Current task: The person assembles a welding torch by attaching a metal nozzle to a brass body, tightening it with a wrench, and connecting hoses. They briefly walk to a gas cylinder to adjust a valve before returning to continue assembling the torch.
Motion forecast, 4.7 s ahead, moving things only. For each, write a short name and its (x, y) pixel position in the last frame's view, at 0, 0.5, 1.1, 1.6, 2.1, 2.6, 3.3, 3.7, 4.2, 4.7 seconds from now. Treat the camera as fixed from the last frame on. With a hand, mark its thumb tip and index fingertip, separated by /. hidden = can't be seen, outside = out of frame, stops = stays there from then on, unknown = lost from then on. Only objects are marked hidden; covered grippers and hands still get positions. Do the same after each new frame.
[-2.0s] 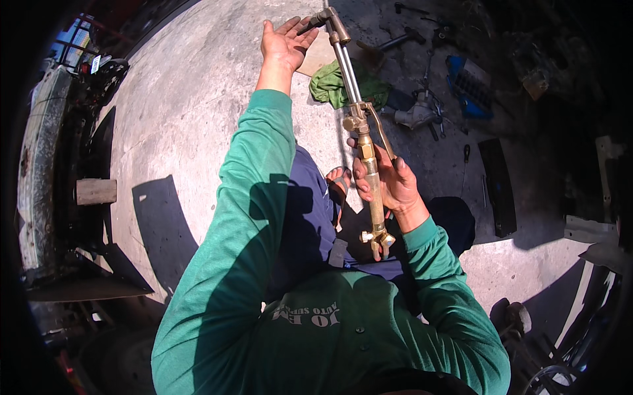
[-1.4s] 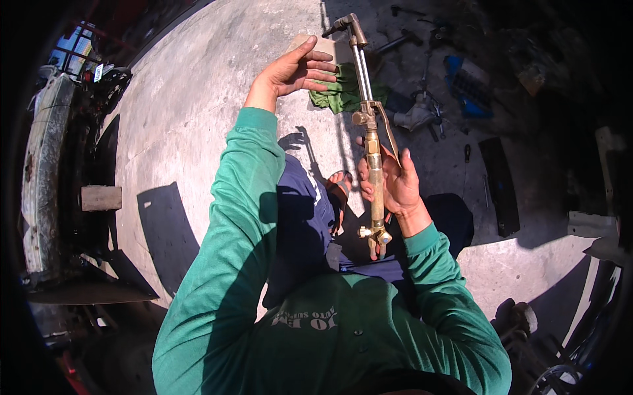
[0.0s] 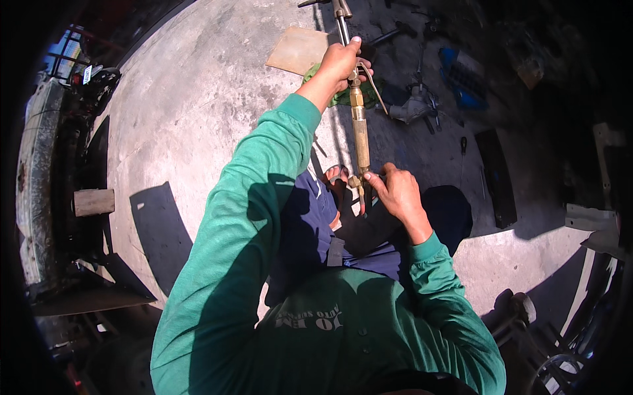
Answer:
metal cutting torch attachment with nozzle: (347, 44) (374, 54) (372, 62) (343, 70) (347, 69) (340, 73) (343, 40) (343, 40) (341, 34) (346, 37)
brass torch handle with hoses: (361, 141) (374, 159) (380, 176) (371, 184) (373, 187) (371, 191) (362, 143) (362, 137) (364, 137) (367, 139)
left hand: (359, 38)/(360, 51) (382, 44)/(384, 60) (309, 15)/(330, 28) (275, 24)/(294, 30) (260, 26)/(291, 26) (251, 21)/(292, 19) (343, 15)/(354, 32) stops
right hand: (373, 185)/(381, 180) (408, 120)/(375, 127) (422, 132)/(365, 133) (396, 138)/(350, 149) (406, 139)/(352, 152) (396, 144)/(348, 158) (385, 195)/(384, 175) (376, 178)/(384, 167) (373, 179)/(381, 171) (379, 174)/(388, 175)

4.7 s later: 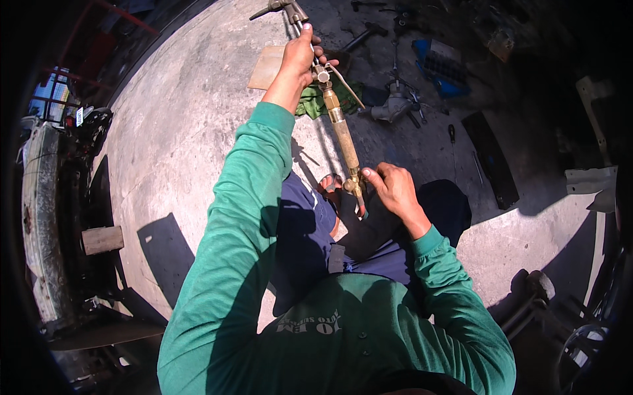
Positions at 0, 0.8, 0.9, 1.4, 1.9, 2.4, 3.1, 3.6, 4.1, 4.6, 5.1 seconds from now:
metal cutting torch attachment with nozzle: (311, 49) (311, 47) (311, 48) (312, 50) (315, 49) (349, 62) (358, 60) (385, 57) (377, 57) (382, 50) (382, 48)
brass torch handle with hoses: (346, 144) (348, 145) (347, 144) (345, 146) (347, 144) (364, 174) (364, 175) (377, 177) (373, 162) stops
left hand: (306, 25)/(318, 40) (307, 23)/(319, 39) (307, 23)/(318, 39) (309, 25)/(320, 40) (309, 23)/(321, 39) (344, 26)/(357, 51) (338, 23)/(377, 43) (403, 109)/(403, 113) (398, 111)/(392, 101) (404, 103)/(394, 102) (405, 95)/(394, 98)
right hand: (365, 176)/(375, 175) (363, 172)/(374, 177) (363, 173)/(377, 181) (363, 179)/(371, 174) (360, 178)/(375, 176) (381, 119)/(377, 122) (347, 166)/(352, 170) (361, 164)/(369, 169) (358, 147)/(363, 151) (356, 143)/(361, 148) (357, 141)/(364, 146)

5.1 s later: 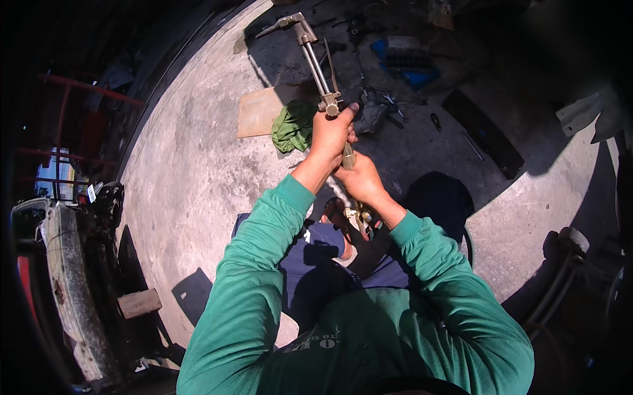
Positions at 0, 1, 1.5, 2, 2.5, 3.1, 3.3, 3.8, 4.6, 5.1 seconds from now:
metal cutting torch attachment with nozzle: (318, 74) (318, 74) (310, 87) (312, 87) (321, 85) (329, 84) (323, 85) (320, 77) (311, 72) (302, 77)
brass torch handle with hoses: (353, 178) (357, 189) (358, 184) (356, 194) (353, 194) (354, 198) (350, 197) (356, 191) (352, 195) (351, 204)
left hand: (356, 109)/(347, 115) (319, 82)/(348, 98) (330, 77)/(325, 91) (333, 75)/(330, 92) (341, 74)/(338, 94) (349, 75)/(349, 99) (347, 74)/(340, 94) (341, 70)/(338, 91) (331, 66)/(330, 90) (319, 62)/(323, 82)
right hand: (328, 166)/(338, 168) (347, 152)/(337, 168) (331, 151)/(340, 153) (332, 160)/(345, 157) (332, 164)/(345, 161) (348, 161)/(337, 173) (329, 160)/(335, 158) (338, 155)/(346, 158) (348, 143)/(330, 158) (334, 151)/(331, 157)

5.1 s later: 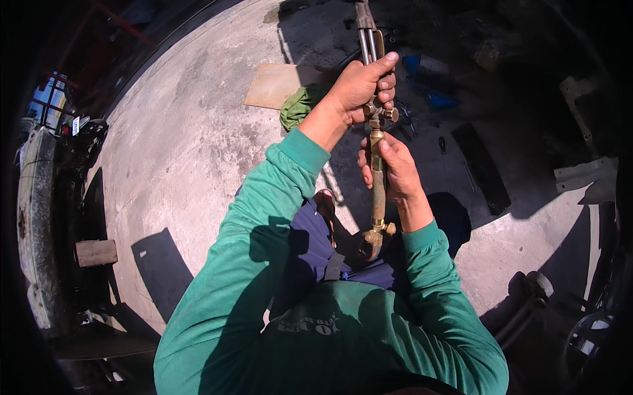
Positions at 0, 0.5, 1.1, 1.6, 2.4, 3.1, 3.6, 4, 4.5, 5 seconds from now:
metal cutting torch attachment with nozzle: (373, 59) (397, 25) (452, 86) (442, 75) (466, 104) (466, 105) (458, 97) stops
brass torch handle with hoses: (379, 193) (422, 156) (428, 174) (429, 162) (429, 185) (427, 185) (433, 176) (437, 173) (438, 175) (439, 178)
left hand: (396, 53)/(391, 72) (410, 19)/(417, 34) (464, 85)/(459, 94) (455, 75)/(450, 84) (479, 108)/(471, 115) (480, 108)/(473, 116) (472, 97)/(466, 104) stops
right hand: (380, 137)/(370, 142) (413, 97)/(410, 106) (434, 131)/(441, 140) (427, 126)/(436, 133) (433, 151)/(445, 164) (434, 148)/(441, 157) (436, 142)/(440, 152) (438, 140)/(446, 147) stops

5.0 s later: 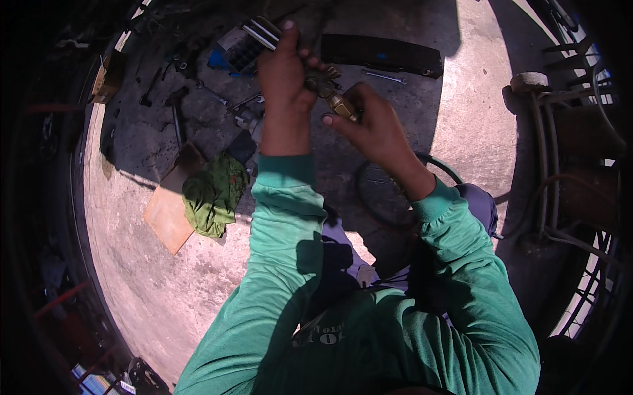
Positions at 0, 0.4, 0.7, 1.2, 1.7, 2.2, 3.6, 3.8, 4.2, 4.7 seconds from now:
metal cutting torch attachment with nozzle: (277, 43) (280, 44) (285, 40) (286, 40) (293, 40) (290, 38) (258, 49) (215, 77) (194, 94) (211, 98)
brass torch handle with hoses: (376, 150) (378, 160) (375, 162) (371, 168) (368, 174) (357, 177) (347, 178) (385, 123) (503, 40) (415, 24)
left hand: (291, 23)/(296, 36) (295, 22)/(299, 35) (297, 20)/(303, 35) (302, 22)/(306, 40) (306, 23)/(312, 40) (303, 24)/(309, 40) (274, 26)/(274, 44) (212, 49)/(221, 59) (187, 72)/(194, 79) (207, 84)/(216, 90)
right hand: (328, 117)/(345, 105) (331, 113)/(338, 116) (333, 116)/(335, 123) (332, 117)/(335, 126) (340, 111)/(338, 129) (327, 126)/(335, 128) (309, 150)/(322, 138) (370, 59)/(375, 66) (493, 18)/(477, 8) (418, 33)/(406, 17)

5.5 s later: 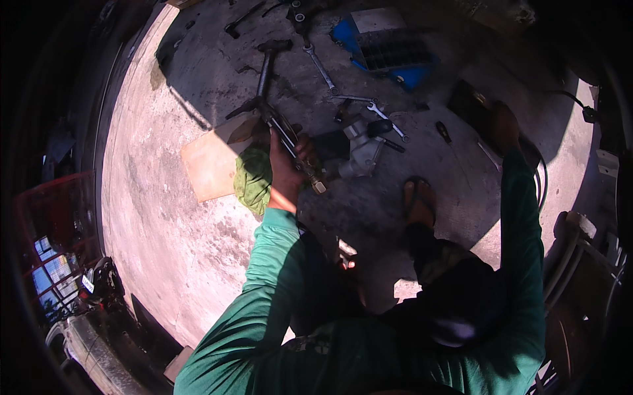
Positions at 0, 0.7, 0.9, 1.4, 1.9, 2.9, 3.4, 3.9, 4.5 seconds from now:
metal cutting torch attachment with nozzle: (287, 138) (293, 126) (289, 134) (306, 119) (340, 109) (314, 125) (301, 128) (298, 128) (290, 176)
brass torch handle with hoses: (494, 112) (480, 118) (480, 118) (480, 118) (480, 118) (480, 118) (480, 118) (480, 118) hidden
large silver wrench: (319, 67) (315, 62) (318, 64) (367, 131) (409, 152) (375, 139) (364, 135) (362, 133) (410, 105)
left hand: (271, 128)/(298, 127) (291, 125)/(309, 128) (291, 127)/(302, 132) (305, 102)/(312, 113) (342, 92)/(347, 99) (318, 104)/(322, 111) (307, 108)/(308, 114) (304, 107)/(305, 113) (229, 142)/(275, 163)
right hand: (491, 113)/(495, 109) (326, 86)/(319, 71) (328, 76)/(328, 65) (389, 149)/(379, 126) (421, 179)/(415, 154) (412, 180)/(391, 144) (404, 165)/(380, 138) (401, 157)/(378, 135) (452, 138)/(448, 108)

